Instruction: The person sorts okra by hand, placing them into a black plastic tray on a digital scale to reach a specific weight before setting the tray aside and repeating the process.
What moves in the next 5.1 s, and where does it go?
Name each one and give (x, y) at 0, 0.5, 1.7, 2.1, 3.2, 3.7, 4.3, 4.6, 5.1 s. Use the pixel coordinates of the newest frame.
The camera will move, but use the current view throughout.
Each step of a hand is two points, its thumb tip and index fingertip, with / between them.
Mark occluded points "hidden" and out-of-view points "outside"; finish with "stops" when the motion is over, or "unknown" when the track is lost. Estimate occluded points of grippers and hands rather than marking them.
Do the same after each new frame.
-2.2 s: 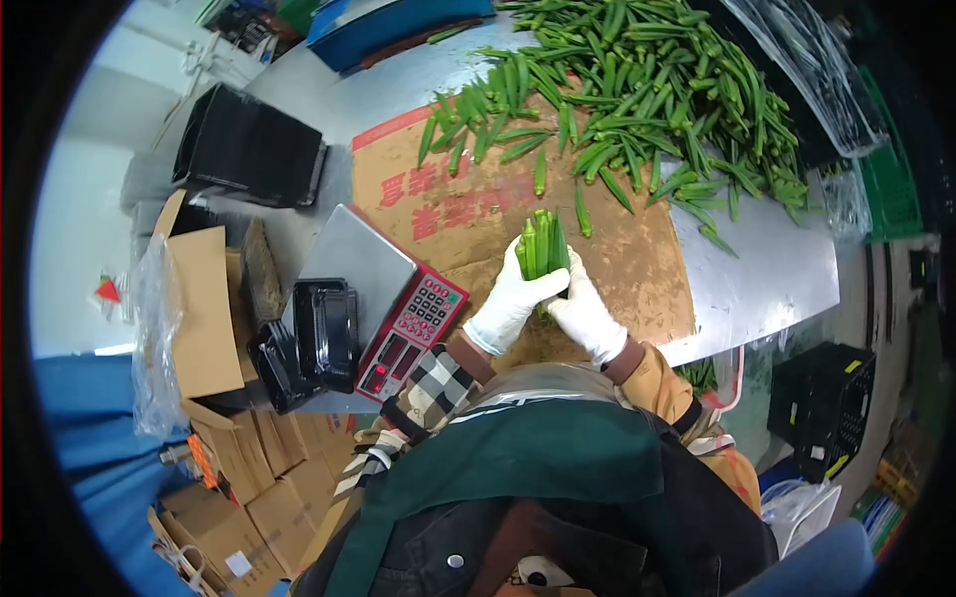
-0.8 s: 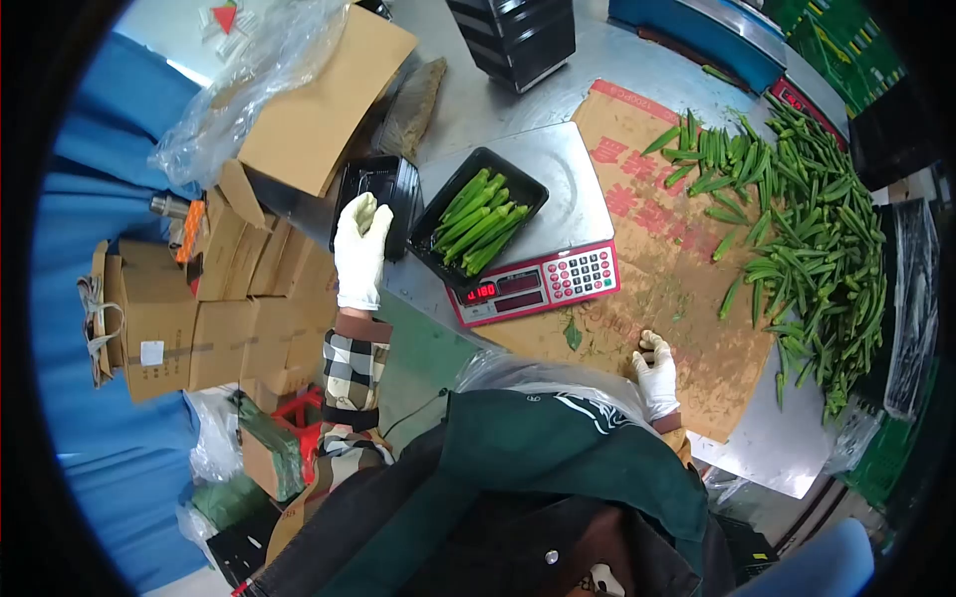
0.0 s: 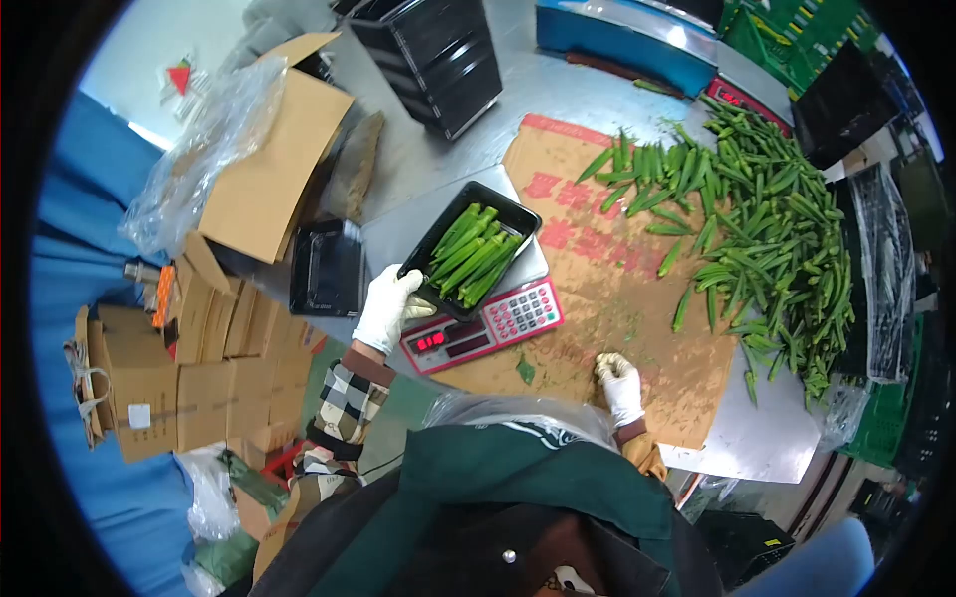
black plastic tray: (471, 249) (557, 121) (555, 96) stops
black plastic tray: (327, 269) (327, 269) (332, 206) (434, 243) (421, 242) stops
bunch of okra pods: (472, 254) (558, 123) (557, 97) stops
loose heap of okra: hidden hidden hidden hidden (742, 280) (657, 316) (659, 326) (656, 333) (668, 348)
left hand: (419, 271)/(421, 268) (542, 126)/(540, 135) (364, 252)/(361, 255) (441, 265)/(436, 241) (765, 270)/(757, 248) (664, 288)/(664, 279) (684, 417)/(689, 372) (661, 302)/(655, 260) (671, 403)/(705, 372)
right hand: (599, 363)/(597, 359) (600, 363)/(596, 363) (599, 359)/(599, 361) (625, 372)/(623, 363) (769, 270)/(778, 277) (690, 324)/(703, 303) (690, 381)/(684, 371) (706, 455)/(717, 442) (680, 396)/(704, 370)

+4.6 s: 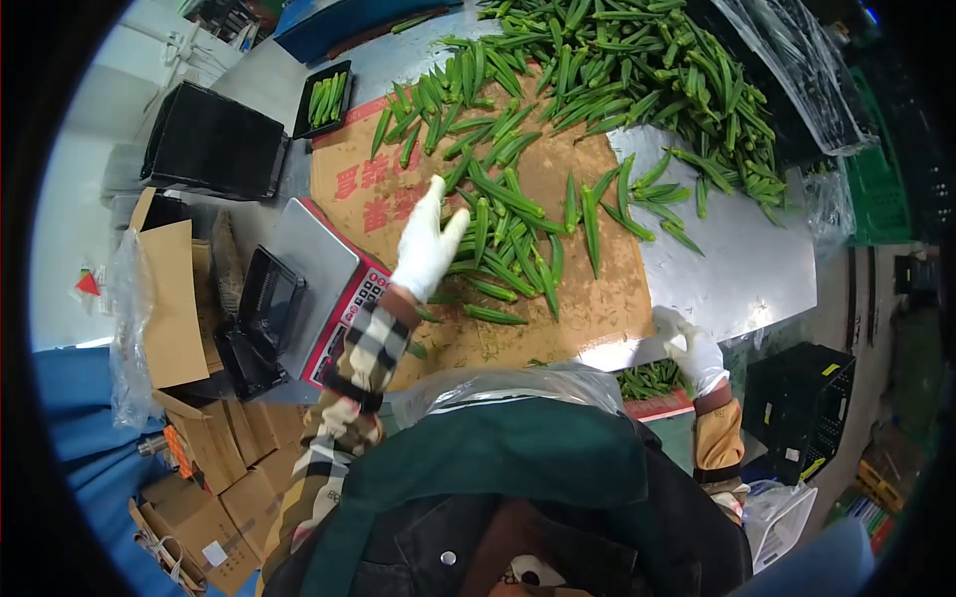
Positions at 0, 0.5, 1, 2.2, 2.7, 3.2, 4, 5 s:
loose heap of okra: (505, 246) (533, 252) (517, 264) (520, 261) (520, 261) (520, 261) (520, 261) hidden
green okra pod: hidden hidden hidden (443, 331) (498, 326) (652, 324) hidden hidden
green okra pod: hidden hidden hidden (432, 298) (448, 297) (533, 340) hidden hidden
bunch of okra pods: hidden hidden hidden hidden hidden hidden (453, 241) (437, 218)
handful of okra pods: hidden hidden hidden hidden hidden hidden (601, 226) (559, 270)
left hand: (470, 218)/(444, 182) (558, 310)/(575, 257) (497, 345)/(503, 307) (423, 319)/(438, 310) (441, 305)/(437, 290) (541, 363)/(548, 347) (471, 246)/(458, 243) (441, 234)/(437, 216)
right hand: (658, 339)/(668, 317) (576, 294)/(586, 253) (545, 329)/(539, 291) (520, 327)/(510, 314) (514, 338)/(510, 317) (656, 322)/(643, 309) (592, 238)/(607, 218) (566, 289)/(574, 268)

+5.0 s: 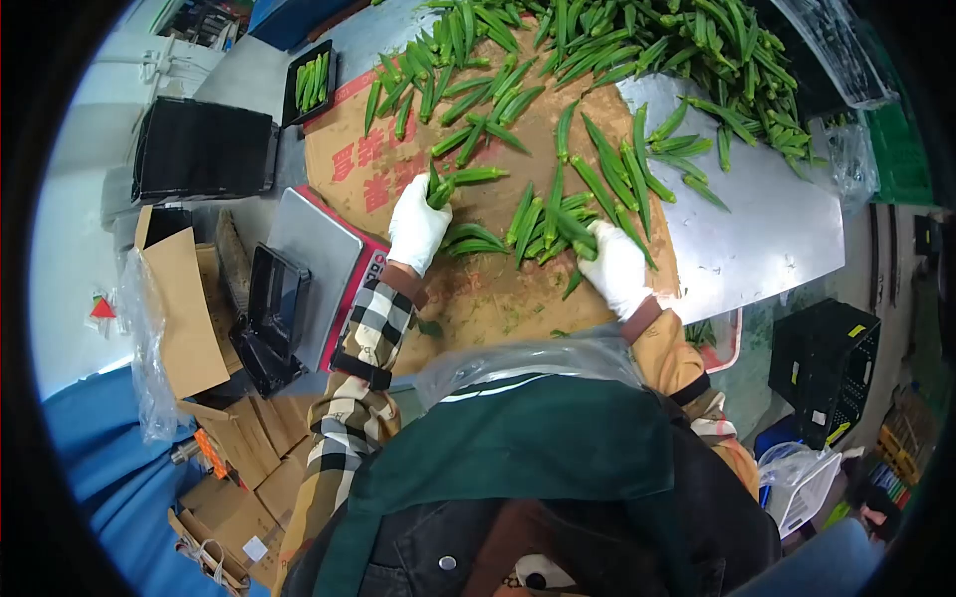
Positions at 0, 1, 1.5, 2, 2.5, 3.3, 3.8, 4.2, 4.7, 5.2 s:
bunch of okra pods: (439, 190) (540, 251) (567, 279) (578, 280) (569, 273) (466, 262) (234, 299) (279, 303) stops
handful of okra pods: (577, 234) (668, 270) (638, 300) (614, 297) hidden hidden hidden hidden hidden hidden
green okra pod: hidden hidden (481, 249) (481, 249) (481, 249) (481, 249) (481, 249) (481, 249) (479, 249) (657, 350)
left hand: (445, 206)/(439, 188) (560, 275)/(553, 255) (593, 281)/(603, 258) (558, 252)/(592, 250) (568, 272)/(586, 250) (399, 240)/(487, 219) (204, 311)/(226, 264) (335, 260)/(313, 240) (470, 257)/(462, 247) (588, 324)/(596, 296)
right hand: (585, 254)/(592, 231) (653, 281)/(667, 252) (628, 320)/(631, 279) (604, 289)/(594, 257) (569, 303)/(585, 256) (580, 286)/(553, 259) (586, 277)/(560, 264) (578, 272)/(563, 261) (593, 275)/(583, 261) (762, 239)/(763, 221)

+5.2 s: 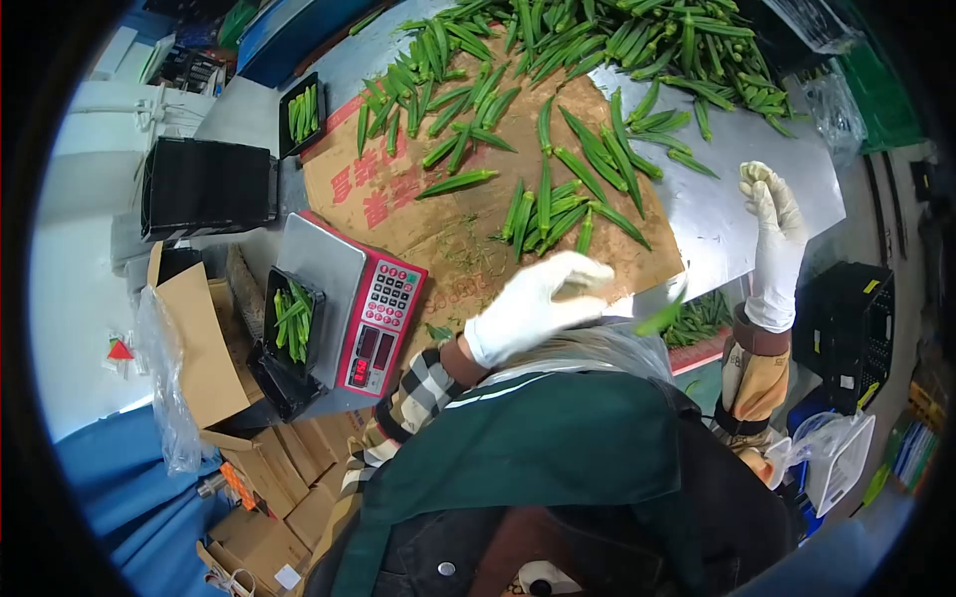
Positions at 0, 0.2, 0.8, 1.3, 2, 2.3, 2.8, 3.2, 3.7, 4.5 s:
black plastic tray: (293, 319) (293, 319) (293, 319) (293, 319) (293, 319) (293, 319) (293, 319) (293, 319) (289, 316) (368, 290)
bunch of okra pods: (293, 321) (293, 321) (293, 321) (293, 321) (293, 321) (293, 321) (293, 321) (293, 321) (291, 316) (370, 289)
small bunch of okra pods: (520, 216) (529, 211) (520, 214) (516, 243) (437, 252) (249, 300) hidden hidden hidden hidden
green okra pod: hidden hidden hidden hidden hidden hidden (233, 366) (270, 372) (280, 369) (330, 331)
left hand: (587, 297)/(592, 269) (530, 218)/(525, 211) (519, 232)/(506, 212) (457, 213)/(517, 209) (450, 246)/(454, 226) (269, 291)/(260, 285) (246, 354)/(241, 347) (278, 357)/(282, 359) (290, 355)/(294, 355) (341, 324)/(349, 323)
right hand: (746, 186)/(743, 169) (686, 205)/(686, 190) (541, 216)/(559, 182) (543, 262)/(529, 246) (537, 268)/(532, 259) (557, 256)/(548, 248) (551, 270)/(543, 259) (530, 286)/(523, 275) (497, 300)/(494, 289) (426, 304)/(426, 267)

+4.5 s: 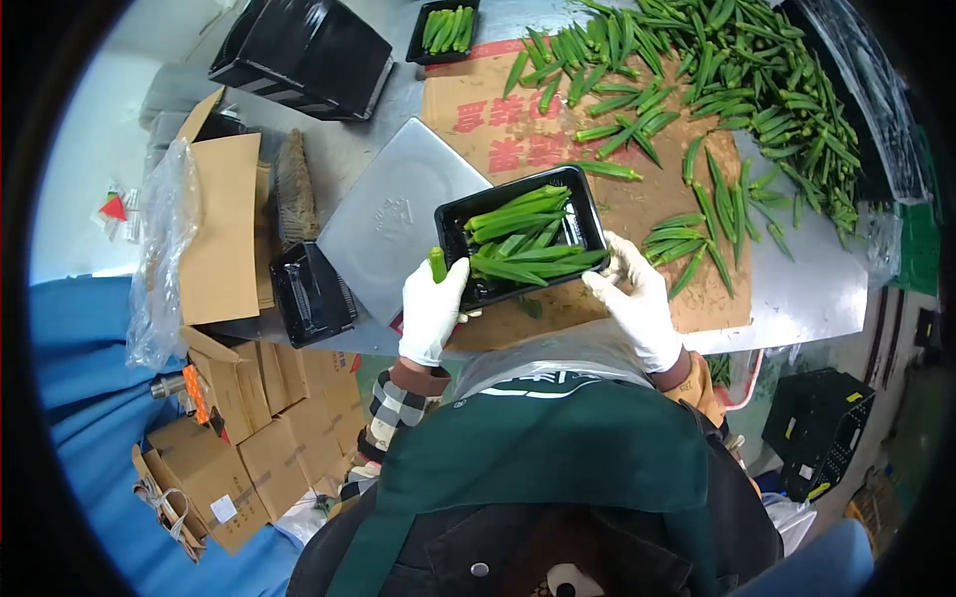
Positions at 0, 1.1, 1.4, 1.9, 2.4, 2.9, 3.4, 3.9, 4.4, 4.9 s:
black plastic tray: (521, 237) (556, 227) (560, 192) (482, 60) (427, 55) (438, 30) (440, 22) stops
black plastic tray: (312, 294) (312, 294) (312, 294) (312, 294) (312, 294) (312, 294) (312, 294) (311, 291) (282, 279) (401, 209)
bunch of okra pods: (526, 237) (558, 227) (569, 194) (485, 57) (427, 54) (437, 29) (439, 20) stops
green okra pod: (438, 264) (468, 252) (463, 196) (420, 68) (385, 90) (388, 57) (362, 72) (315, 307) (283, 312) (373, 278)
green okra pod: (560, 269) (645, 247) hidden hidden hidden hidden hidden hidden hidden hidden
left hand: (461, 261)/(462, 263) (497, 253)/(496, 251) (495, 195)/(493, 201) (442, 75)/(443, 75) (408, 85)/(399, 86) (409, 50)/(402, 53) (384, 62)/(387, 61) (322, 295)/(324, 300) (290, 296)/(290, 299) (392, 257)/(385, 242)
right hand: (591, 276)/(598, 240) (690, 247)/(693, 234) (671, 207)/(679, 176) (631, 199)/(630, 187) (623, 187)/(623, 177) (639, 191)/(638, 182) (624, 196)/(623, 183) (581, 236)/(583, 215) (616, 284)/(619, 259) (664, 293)/(667, 273)

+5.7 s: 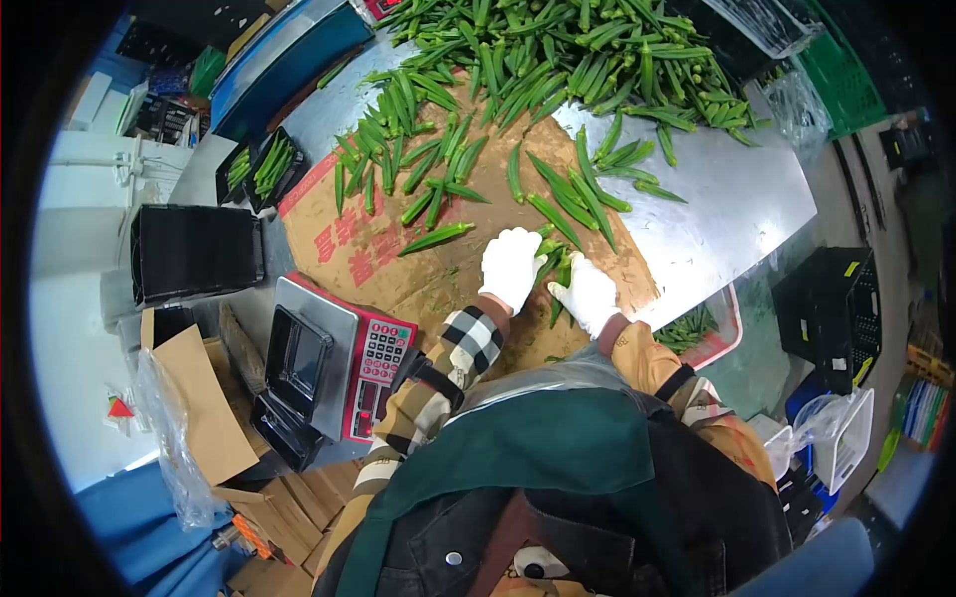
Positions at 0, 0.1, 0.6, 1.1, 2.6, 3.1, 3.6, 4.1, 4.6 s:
bunch of okra pods: (547, 257) (547, 258) (481, 246) (508, 264) (456, 227) (498, 301) (465, 334) (416, 374) (262, 383)
handful of okra pods: (565, 272) (567, 269) (571, 207) (598, 194) (549, 174) (548, 288) hidden hidden hidden
left hand: (540, 258)/(533, 248) (541, 260)/(533, 247) (504, 257)/(491, 243) (521, 276)/(512, 265) (465, 240)/(458, 223) (472, 281)/(503, 269) (427, 322)/(466, 292) (363, 354)/(425, 320) (230, 376)/(254, 348)
right hand: (555, 286)/(573, 258) (559, 285)/(575, 259) (562, 218)/(564, 206) (591, 209)/(599, 192) (553, 198)/(559, 172) (543, 289)/(528, 280) (472, 355)/(474, 290) (454, 349)/(435, 328) (452, 337)/(444, 313)

